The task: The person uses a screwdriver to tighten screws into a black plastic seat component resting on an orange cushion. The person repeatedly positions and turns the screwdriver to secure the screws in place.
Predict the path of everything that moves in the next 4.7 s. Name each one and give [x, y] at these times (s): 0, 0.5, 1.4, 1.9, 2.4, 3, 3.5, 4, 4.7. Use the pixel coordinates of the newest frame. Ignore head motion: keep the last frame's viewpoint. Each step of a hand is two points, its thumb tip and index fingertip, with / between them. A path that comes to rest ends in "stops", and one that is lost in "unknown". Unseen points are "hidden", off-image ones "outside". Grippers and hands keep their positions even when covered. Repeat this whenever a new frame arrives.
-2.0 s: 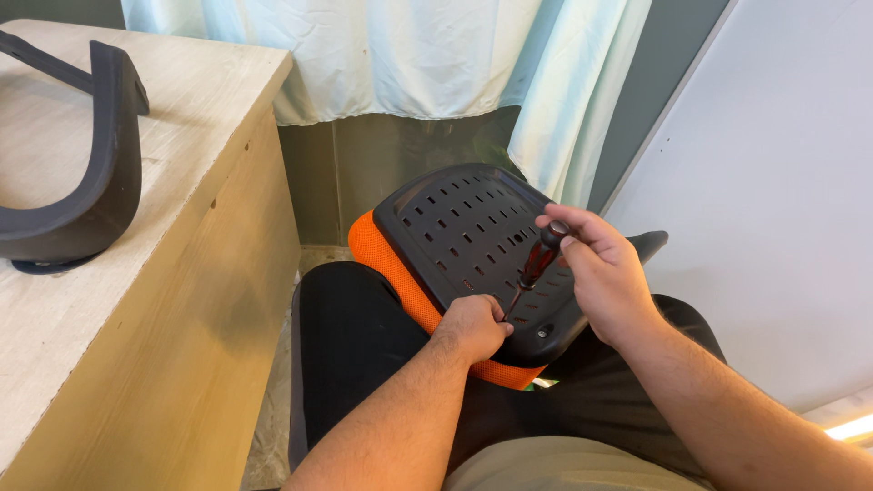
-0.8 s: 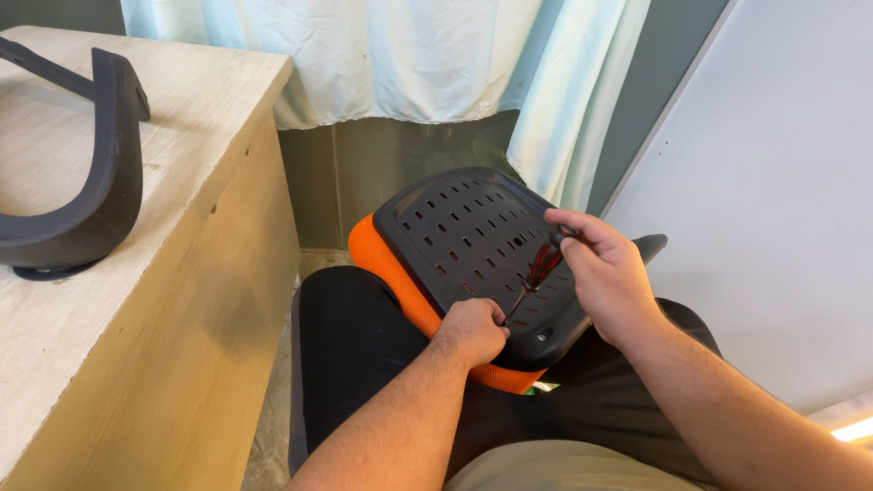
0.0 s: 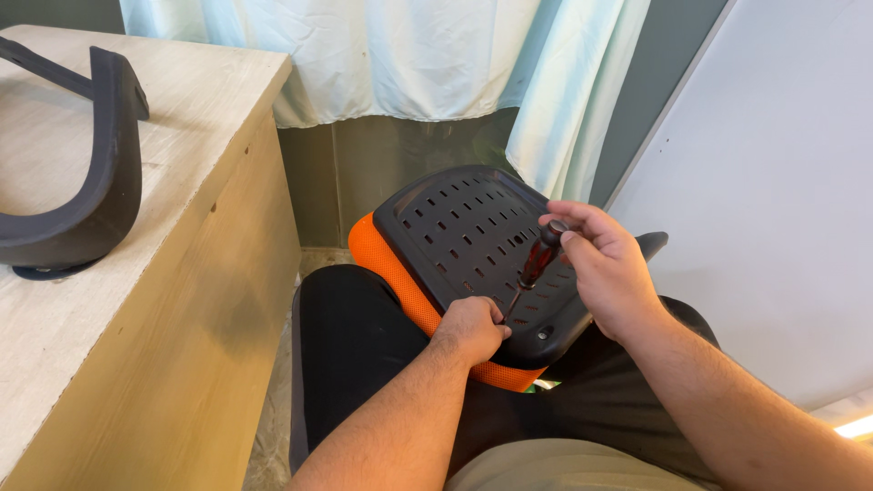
left hand: [507, 331]/[501, 323] [509, 331]/[502, 323] [548, 282]/[539, 261] [545, 289]/[536, 269] [501, 328]/[508, 324] [506, 325]/[503, 319] [496, 326]/[501, 316] [487, 333]/[500, 321] [540, 272]/[536, 256]

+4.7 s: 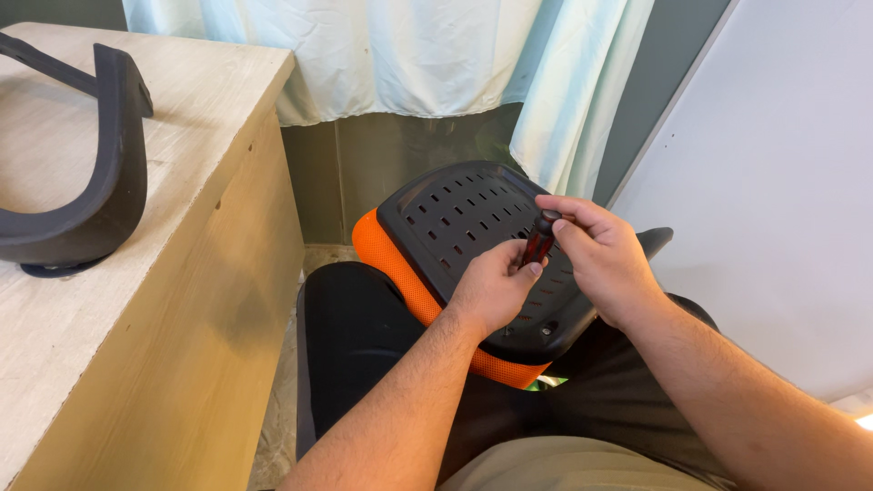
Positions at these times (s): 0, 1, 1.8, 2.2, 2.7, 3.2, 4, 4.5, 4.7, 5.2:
left hand: [543, 268]/[538, 252] [544, 273]/[534, 256] [543, 277]/[534, 264] [514, 325]/[511, 327] [510, 320]/[504, 322] [502, 316]/[497, 316] [513, 325]/[505, 323] [511, 328]/[504, 322] [514, 330]/[500, 320] [517, 327]/[499, 316]

